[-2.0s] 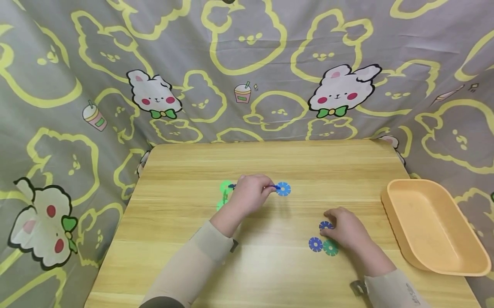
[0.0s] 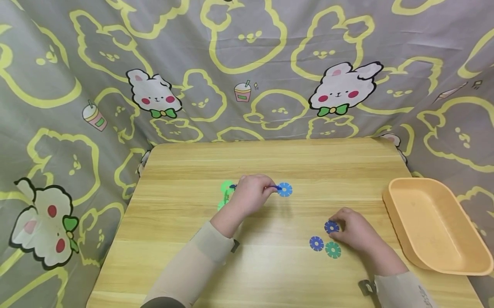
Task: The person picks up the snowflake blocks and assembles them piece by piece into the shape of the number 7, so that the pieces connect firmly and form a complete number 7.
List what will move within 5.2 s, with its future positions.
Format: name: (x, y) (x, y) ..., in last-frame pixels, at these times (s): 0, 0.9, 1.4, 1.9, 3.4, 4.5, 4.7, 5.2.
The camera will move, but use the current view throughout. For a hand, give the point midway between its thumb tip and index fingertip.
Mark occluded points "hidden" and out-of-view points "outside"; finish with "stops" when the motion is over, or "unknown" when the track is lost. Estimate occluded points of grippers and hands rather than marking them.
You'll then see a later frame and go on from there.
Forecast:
dark navy snowflake block: (332, 227) (333, 232) (329, 228) (305, 199) (295, 193) stops
right hand: (331, 231) (334, 236) (330, 228) (311, 200) (302, 203) (314, 245) stops

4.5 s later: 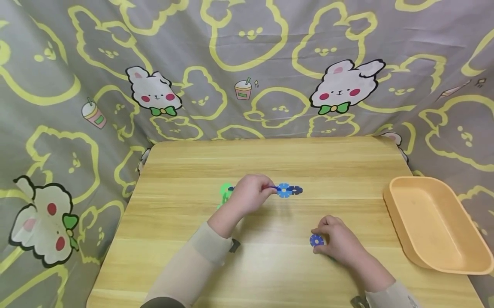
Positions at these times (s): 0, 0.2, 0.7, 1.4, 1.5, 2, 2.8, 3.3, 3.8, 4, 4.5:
royal blue snowflake block: (317, 240) (317, 241) (320, 242) (318, 241) (316, 236) (310, 202) (307, 195) stops
left hand: (277, 193) (275, 194) (274, 193) (276, 193) (276, 194) (277, 195) (278, 197) (279, 195) (278, 195) (278, 193) (288, 192)
right hand: (314, 244) (315, 245) (316, 245) (319, 244) (318, 238) (317, 201) (313, 195) (313, 195) (310, 194) stops

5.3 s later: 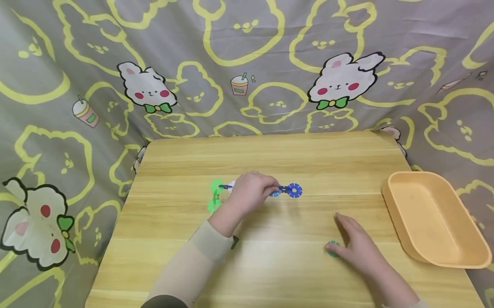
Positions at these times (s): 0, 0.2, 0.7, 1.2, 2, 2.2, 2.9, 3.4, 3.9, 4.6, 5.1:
multicolored snowflake block assembly: (256, 188) (255, 188) (255, 189) (253, 190) (253, 191) (255, 192) (260, 194) (260, 194) (260, 194) (263, 190) (278, 171)
dark navy snowflake block: (285, 189) (283, 188) (283, 188) (281, 191) (280, 192) (282, 193) (285, 192) (285, 193) (285, 194) (288, 202) (297, 202)
royal blue snowflake block: (295, 190) (293, 189) (293, 190) (291, 192) (290, 192) (293, 194) (295, 192) (295, 193) (295, 195) (296, 210) (302, 212)
dark green snowflake block: (333, 248) (333, 248) (335, 248) (331, 243) (307, 194) (305, 194) (307, 191) (307, 193) (305, 195) (307, 215) (310, 223)
left hand: (281, 189) (279, 188) (279, 189) (278, 192) (276, 193) (278, 193) (281, 193) (282, 191) (282, 192) (282, 194) (237, 167)
right hand: (332, 230) (332, 243) (334, 251) (332, 242) (313, 196) (313, 197) (312, 195) (312, 196) (310, 198) (295, 208) (302, 213)

